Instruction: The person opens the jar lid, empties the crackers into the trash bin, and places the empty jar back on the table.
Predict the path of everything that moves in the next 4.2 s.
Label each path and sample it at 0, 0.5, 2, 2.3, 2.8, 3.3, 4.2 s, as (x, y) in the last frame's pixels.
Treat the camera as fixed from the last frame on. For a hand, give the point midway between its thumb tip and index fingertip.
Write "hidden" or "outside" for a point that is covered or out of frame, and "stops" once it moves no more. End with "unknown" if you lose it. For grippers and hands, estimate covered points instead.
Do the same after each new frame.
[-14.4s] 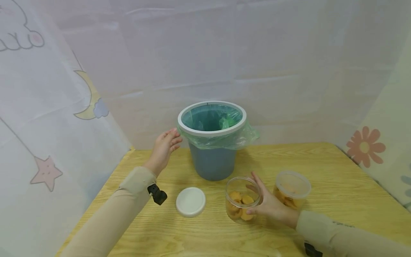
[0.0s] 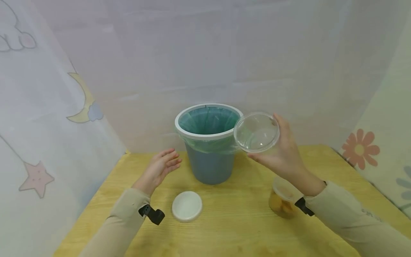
wide clear plastic jar: (257, 133) (255, 150) (225, 198) (221, 204) (215, 202) stops
left hand: (178, 152) (176, 157) (169, 173) (169, 175) (170, 178) (178, 177) (209, 173)
right hand: (264, 136) (264, 148) (232, 191) (227, 196) (227, 197) (244, 196) (273, 181)

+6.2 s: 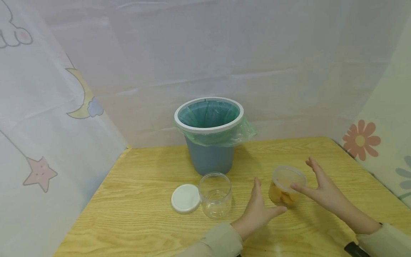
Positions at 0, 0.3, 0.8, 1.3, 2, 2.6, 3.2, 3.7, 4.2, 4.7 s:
left hand: (275, 192) (280, 192) (283, 189) (286, 187) (292, 188) stops
right hand: (308, 170) (307, 174) (305, 175) (302, 176) (297, 179) (295, 177) (303, 176) (305, 179) (298, 176) (296, 179)

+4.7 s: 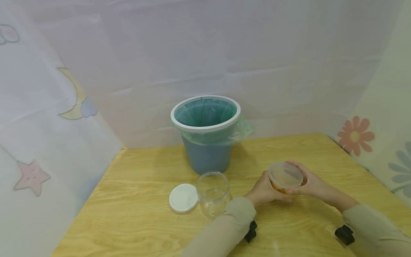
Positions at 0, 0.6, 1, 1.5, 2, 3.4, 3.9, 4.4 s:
translucent round lid: (286, 175) (285, 174) (286, 175) (286, 175) (285, 176) (296, 170) (307, 165) (314, 162)
right hand: (293, 176) (293, 176) (294, 175) (302, 175) (298, 176) (304, 170) (314, 165) (322, 162)

